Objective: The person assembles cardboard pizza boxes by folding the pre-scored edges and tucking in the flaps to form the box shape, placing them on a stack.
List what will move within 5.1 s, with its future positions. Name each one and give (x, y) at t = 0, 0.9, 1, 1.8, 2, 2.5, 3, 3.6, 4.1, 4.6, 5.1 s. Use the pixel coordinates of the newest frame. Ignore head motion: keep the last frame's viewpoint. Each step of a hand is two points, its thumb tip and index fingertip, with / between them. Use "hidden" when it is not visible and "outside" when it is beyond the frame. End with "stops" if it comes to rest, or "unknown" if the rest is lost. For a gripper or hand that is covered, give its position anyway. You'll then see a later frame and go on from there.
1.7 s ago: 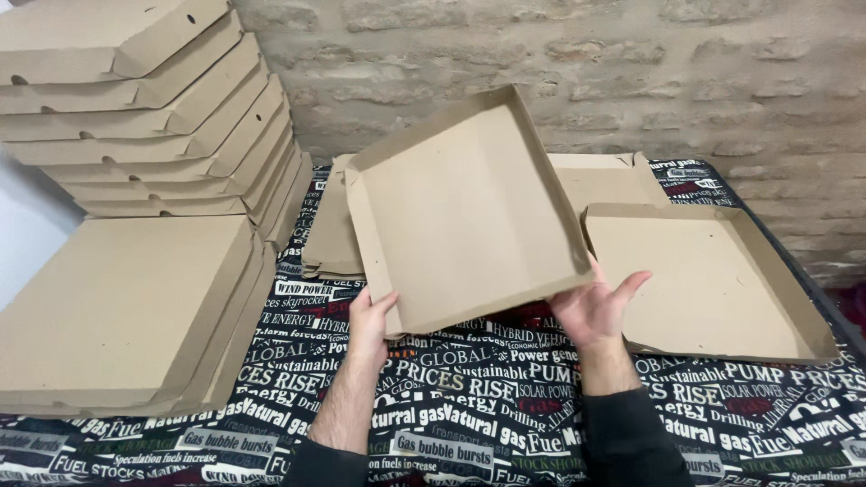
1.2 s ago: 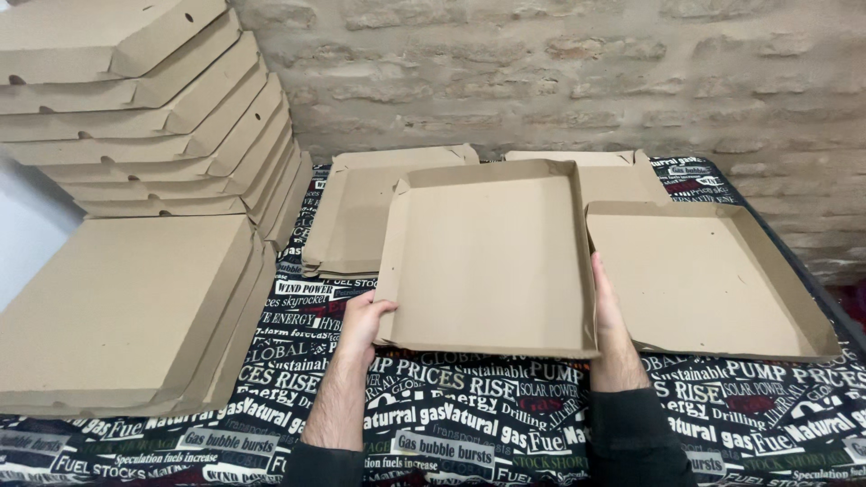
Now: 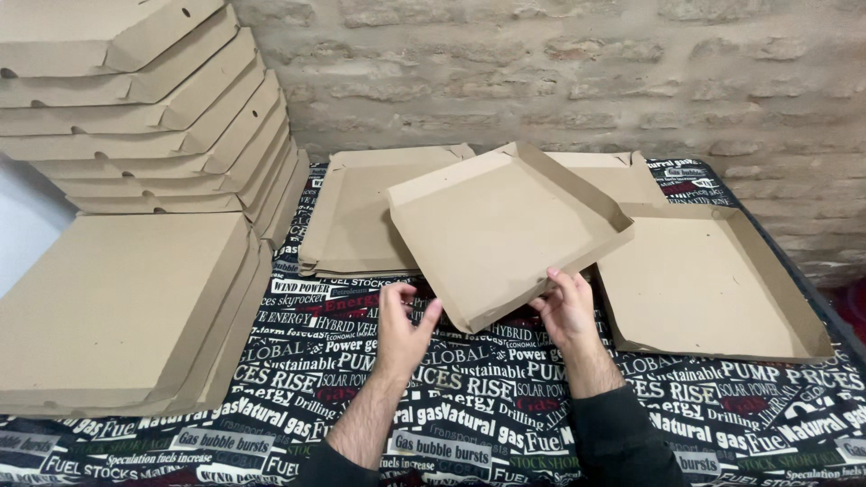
cardboard pizza box base: (503, 234) (487, 273) (484, 277) (503, 229) (503, 230) (501, 221) (501, 193) (400, 211) stops
left hand: (441, 307)/(420, 294) (380, 287)/(382, 275) (380, 287)/(382, 277) (461, 331)/(447, 316) (454, 324)/(447, 315) (447, 327)/(445, 322) (420, 304)/(399, 306) (444, 320)/(417, 341) (443, 318)/(416, 342) (435, 312)/(412, 340) (434, 310)/(412, 338)
right hand: (548, 272)/(549, 267) (595, 249)/(560, 260) (581, 251)/(557, 260) (541, 271)/(545, 263) (537, 272)/(540, 264) (533, 273)/(539, 263) (544, 250)/(548, 237) (416, 261)/(411, 270) (406, 281)/(405, 268) (393, 263)/(392, 258) (397, 259)/(405, 264)

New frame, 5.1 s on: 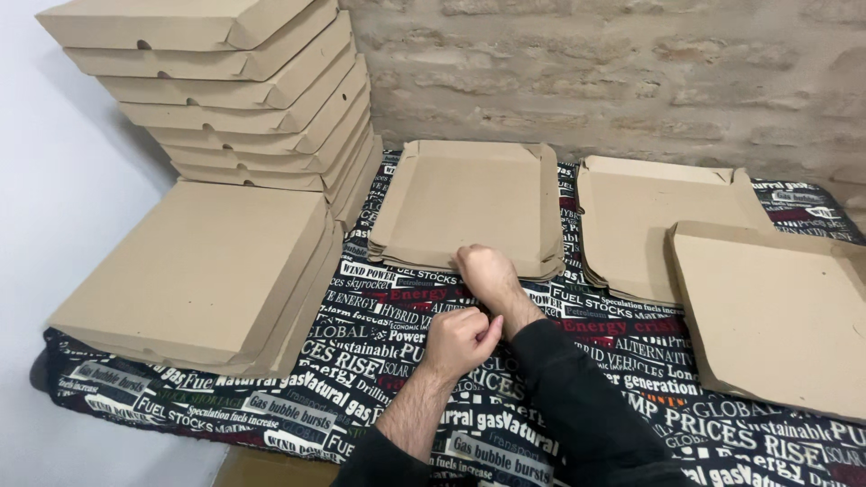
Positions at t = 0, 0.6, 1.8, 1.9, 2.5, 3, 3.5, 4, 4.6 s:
cardboard pizza box lid: (792, 317) (792, 317) (787, 320) (791, 310) (680, 201) (638, 233) (627, 217) (580, 274) (621, 245)
left hand: (501, 317)/(475, 342) (504, 319)/(477, 343) (697, 359)/(671, 340) (693, 346)/(663, 327) (567, 310)/(540, 273) (552, 326)/(550, 321) (519, 297)/(501, 268) (455, 271)/(463, 262) (565, 342)/(554, 334)
right hand: (461, 257)/(468, 263) (515, 278)/(540, 252) outside outside (676, 301)/(685, 292) (644, 296)/(651, 288) (679, 313)/(661, 273) (686, 294)/(675, 288) (647, 298)/(661, 290)

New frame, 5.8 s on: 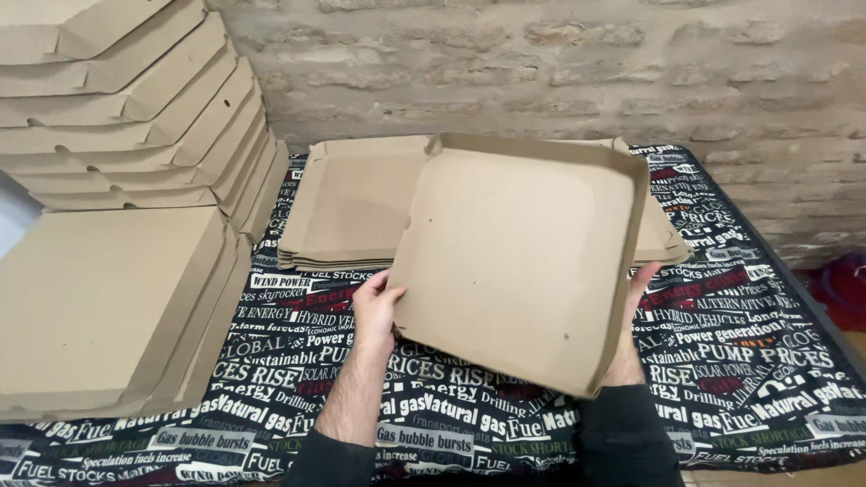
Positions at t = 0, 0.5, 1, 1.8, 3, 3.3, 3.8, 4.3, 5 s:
cardboard pizza box lid: (522, 257) (496, 254) (509, 229) (518, 202) (492, 222) (492, 239) (489, 234) (502, 225) (593, 204)
left hand: (407, 286)/(398, 265) (350, 265)/(364, 264) (488, 332)/(471, 319) (441, 288)/(419, 267) (405, 282)/(397, 285) (483, 338)/(461, 325) (488, 336)/(483, 329) (478, 335)/(478, 334) (466, 322)/(468, 318)
right hand: (621, 250)/(579, 230) (579, 252)/(580, 253) (562, 256)/(566, 252) (564, 251)/(564, 243) (551, 260)/(552, 256) (544, 261)/(545, 255) (542, 261)/(538, 253) (560, 260)/(553, 253) (612, 252)/(615, 248)

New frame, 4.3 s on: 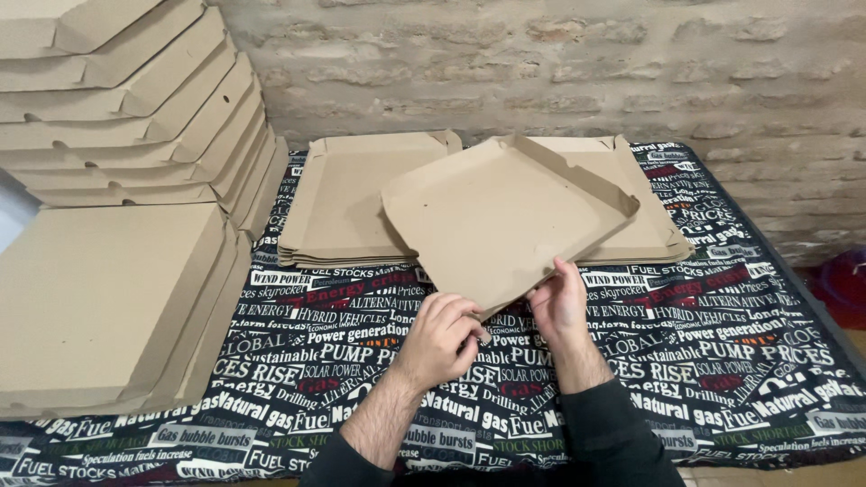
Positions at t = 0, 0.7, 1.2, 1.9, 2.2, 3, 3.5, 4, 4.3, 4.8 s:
cardboard pizza box lid: (502, 222) (593, 202) (584, 200) (580, 197) (579, 198) (568, 192) stops
cardboard pizza box lid: (96, 298) (96, 298) (96, 298) (96, 298) (96, 298) (96, 298) (92, 295) (64, 278) (92, 305) (401, 290)
left hand: (478, 332)/(478, 331) (465, 320)/(468, 316) (467, 321)/(468, 322) (469, 324)/(469, 325) (468, 325)/(468, 326) (321, 342)/(318, 338) (167, 382)/(97, 347) (128, 348)/(61, 316) (153, 348)/(142, 340) (482, 363)/(478, 361)
right hand: (560, 258)/(553, 251) (612, 250)/(616, 246) (594, 250)/(596, 254) (528, 266)/(526, 246) (522, 268)/(513, 250) (523, 269)/(527, 250) (531, 266)/(537, 249) (532, 266)/(538, 250) (536, 259)/(546, 246) (505, 269)/(503, 274)

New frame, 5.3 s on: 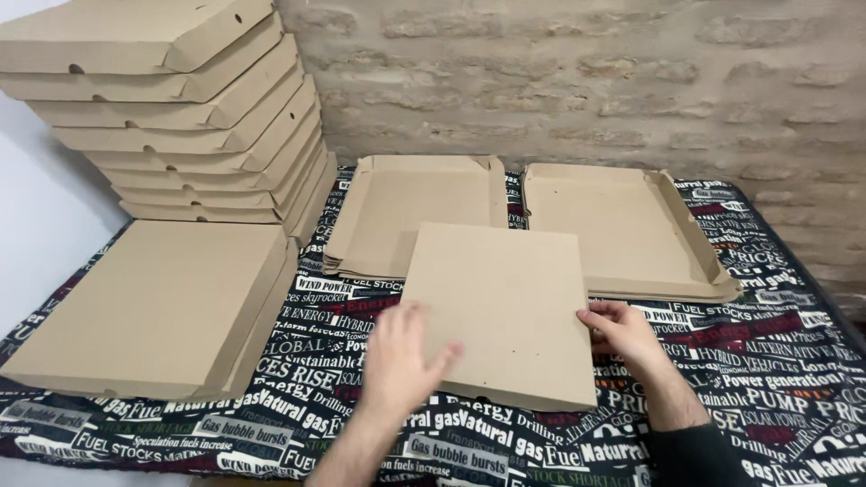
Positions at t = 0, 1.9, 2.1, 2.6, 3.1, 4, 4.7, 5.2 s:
cardboard pizza box lid: (498, 308) (852, 206) (791, 253) (767, 307) stops
cardboard pizza box base: hidden (487, 307) (487, 309) (494, 304) (506, 258) (502, 246) (481, 286) (523, 245)
left hand: (459, 357)/(429, 310) (489, 396)/(515, 386) (485, 404)/(512, 395) (493, 382)/(507, 387) (486, 354)/(487, 347) (443, 304)/(422, 293) (381, 289)/(398, 297) (491, 355)/(481, 341)
right hand: (578, 313)/(583, 309) (798, 268)/(858, 258) (688, 281)/(678, 265) (589, 280)/(569, 293) (576, 284)/(586, 274) (569, 295)/(568, 282) (575, 286)/(566, 280) (548, 293)/(561, 282)

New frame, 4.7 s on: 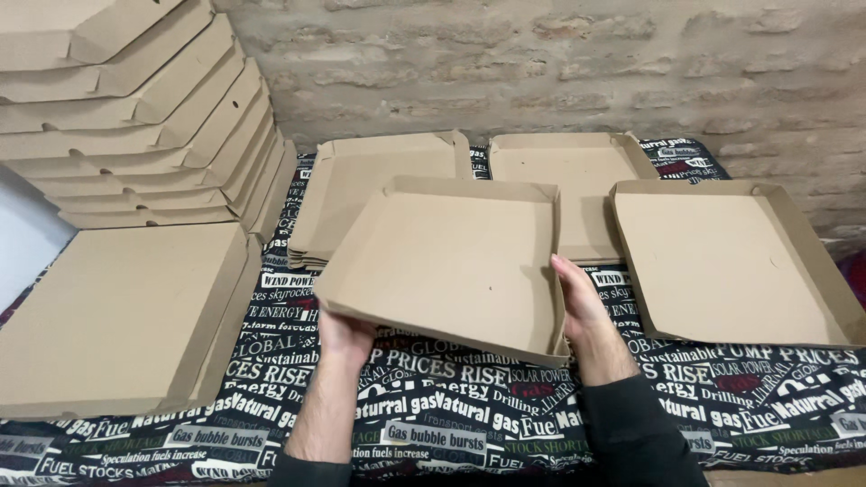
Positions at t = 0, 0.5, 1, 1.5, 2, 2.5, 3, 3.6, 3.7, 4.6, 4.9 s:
cardboard pizza box base: (453, 268) (491, 223) (489, 221) (491, 214) (482, 241) (486, 228) (425, 220) (471, 297) (471, 296) (494, 221) (490, 222)
left hand: (350, 281)/(369, 287) (468, 337)/(457, 324) (457, 335)/(450, 332) (419, 312)/(388, 274) (390, 317)/(395, 298) (308, 288)/(339, 266) (398, 297)/(382, 281) (374, 298)/(362, 293) (355, 292)/(367, 292) (433, 322)/(433, 314) (439, 333)/(432, 318)
right hand: (547, 260)/(539, 254) (520, 269)/(533, 257) (516, 271)/(530, 257) (514, 277)/(534, 252) (642, 240)/(578, 235) (603, 247)/(580, 243) (483, 316)/(492, 279) (564, 259)/(556, 256) (571, 256)/(561, 255) (530, 265)/(540, 258) (522, 267)/(532, 257)

